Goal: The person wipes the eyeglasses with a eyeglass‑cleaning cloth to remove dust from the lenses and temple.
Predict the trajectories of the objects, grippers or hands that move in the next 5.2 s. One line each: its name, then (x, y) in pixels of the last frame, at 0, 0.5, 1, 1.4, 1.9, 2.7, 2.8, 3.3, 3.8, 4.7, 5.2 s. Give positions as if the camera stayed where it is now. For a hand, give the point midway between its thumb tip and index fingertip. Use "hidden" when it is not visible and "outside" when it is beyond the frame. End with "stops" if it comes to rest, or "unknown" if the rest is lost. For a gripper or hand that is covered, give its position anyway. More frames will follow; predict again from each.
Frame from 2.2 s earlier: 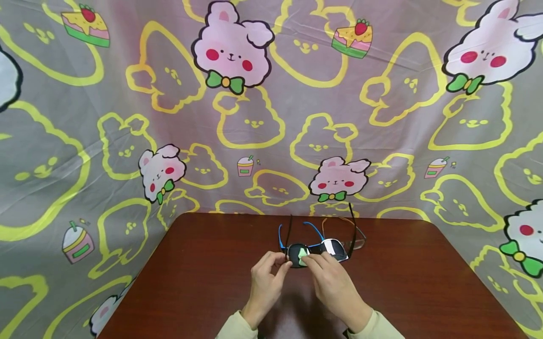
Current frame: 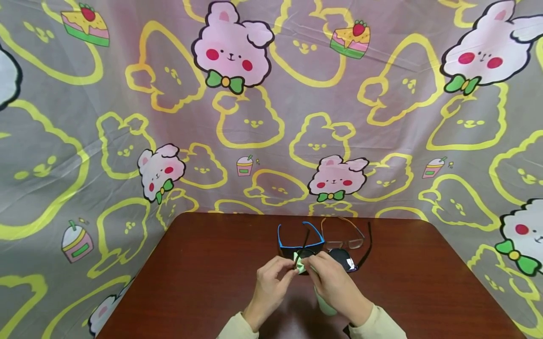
black sunglasses: (326, 257) (326, 257) (327, 259) (326, 257) (325, 257) (318, 255) (317, 255) (311, 258) (302, 261) (289, 279) (290, 282)
light green cleaning cloth: (322, 296) (323, 296) (324, 297) (319, 295) (325, 304) (322, 307) (321, 307) (311, 299) (308, 289) (299, 245) (297, 245)
left hand: (298, 269) (300, 270) (302, 272) (303, 274) (302, 272) (294, 266) (294, 266) (290, 262) (288, 255) (292, 255) (293, 255)
right hand: (302, 268) (302, 266) (305, 263) (309, 258) (314, 265) (309, 268) (308, 269) (301, 273) (305, 268) (300, 253) (298, 257)

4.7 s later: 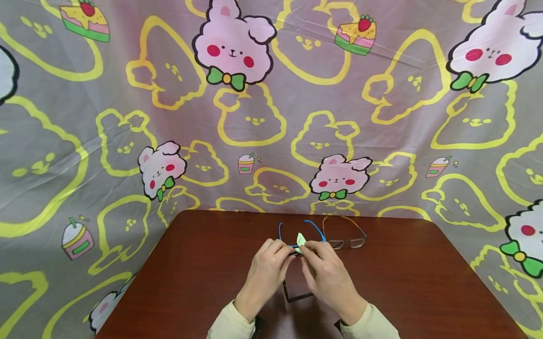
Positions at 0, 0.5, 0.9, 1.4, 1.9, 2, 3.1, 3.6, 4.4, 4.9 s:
black sunglasses: (290, 280) (292, 282) (291, 285) (291, 286) (289, 286) (288, 287) (282, 285) (275, 287) (240, 268) (208, 252)
light green cleaning cloth: (301, 245) (299, 245) (301, 249) (302, 251) (306, 251) (307, 252) (322, 257) (322, 256) (350, 265) (350, 278)
left hand: (294, 255) (294, 255) (296, 258) (297, 260) (293, 261) (292, 261) (284, 260) (278, 261) (224, 241) (186, 240)
right hand: (301, 253) (299, 258) (302, 255) (305, 258) (308, 257) (310, 256) (326, 253) (326, 250) (353, 252) (354, 256)

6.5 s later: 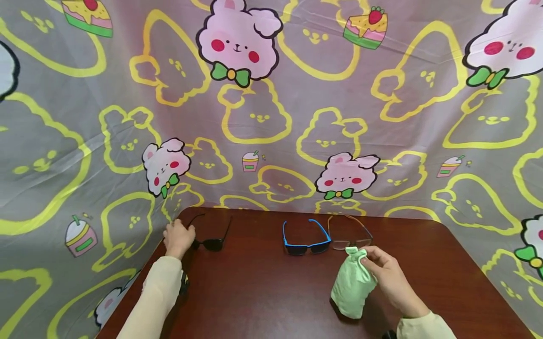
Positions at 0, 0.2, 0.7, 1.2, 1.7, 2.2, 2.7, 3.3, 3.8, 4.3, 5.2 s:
light green cleaning cloth: (352, 283) (352, 278) (359, 281) (356, 280) (359, 280) (358, 276) (361, 277) (352, 274) (346, 273) (344, 272) (339, 270)
blue-framed sunglasses: (307, 246) (307, 246) (307, 246) (307, 246) (306, 247) (302, 235) (305, 240) (310, 251) stops
right hand: (358, 256) (357, 258) (358, 256) (359, 250) (359, 252) (360, 251) (361, 251) (356, 247) (345, 250) (340, 253) (334, 256)

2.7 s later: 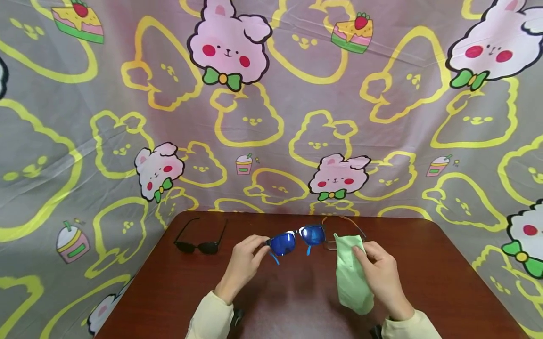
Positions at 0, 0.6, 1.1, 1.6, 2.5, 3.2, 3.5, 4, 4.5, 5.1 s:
light green cleaning cloth: (353, 275) (345, 272) (338, 271) (336, 270) (331, 268) (322, 260) (316, 255) (311, 257) (312, 259) (326, 269)
blue-framed sunglasses: (297, 239) (301, 250) (301, 250) (300, 249) (298, 248) (298, 250) (299, 251) (297, 251) stops
right hand: (352, 250) (348, 246) (336, 249) (331, 251) (326, 255) (320, 258) (317, 260) (313, 262) (316, 265) (323, 261)

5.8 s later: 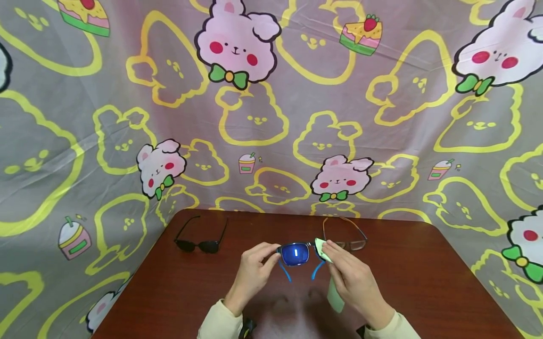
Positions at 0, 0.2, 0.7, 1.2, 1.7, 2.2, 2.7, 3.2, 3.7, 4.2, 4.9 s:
light green cleaning cloth: (332, 273) (328, 264) (319, 252) (320, 255) (319, 256) (318, 258) (315, 258) (312, 258) (310, 259) (310, 261) (309, 265)
blue-framed sunglasses: (311, 251) (312, 252) (313, 252) (313, 254) (313, 254) (313, 255) (315, 256) (315, 256) (316, 257) (317, 258) (319, 261)
left hand: (281, 251) (283, 252) (284, 252) (287, 253) (286, 253) (289, 253) (291, 254) (292, 255) (292, 256) (294, 257) (296, 260)

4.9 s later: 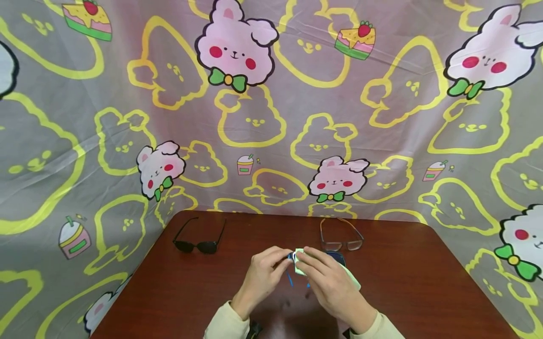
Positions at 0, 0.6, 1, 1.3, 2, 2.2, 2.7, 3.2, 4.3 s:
light green cleaning cloth: (305, 263) (308, 266) (310, 268) (307, 269) (351, 289) (353, 293) (347, 281) (343, 295) (337, 282)
blue-framed sunglasses: (316, 259) (317, 259) (316, 255) (313, 254) (303, 254) (304, 256) (308, 262) (312, 265) (306, 266)
left hand: (293, 258) (292, 255) (288, 252) (285, 250) (273, 251) (274, 253) (277, 256) (281, 260) (276, 257)
right hand: (301, 270) (300, 272) (301, 274) (306, 275) (343, 253) (348, 253) (349, 255) (342, 255) (340, 260)

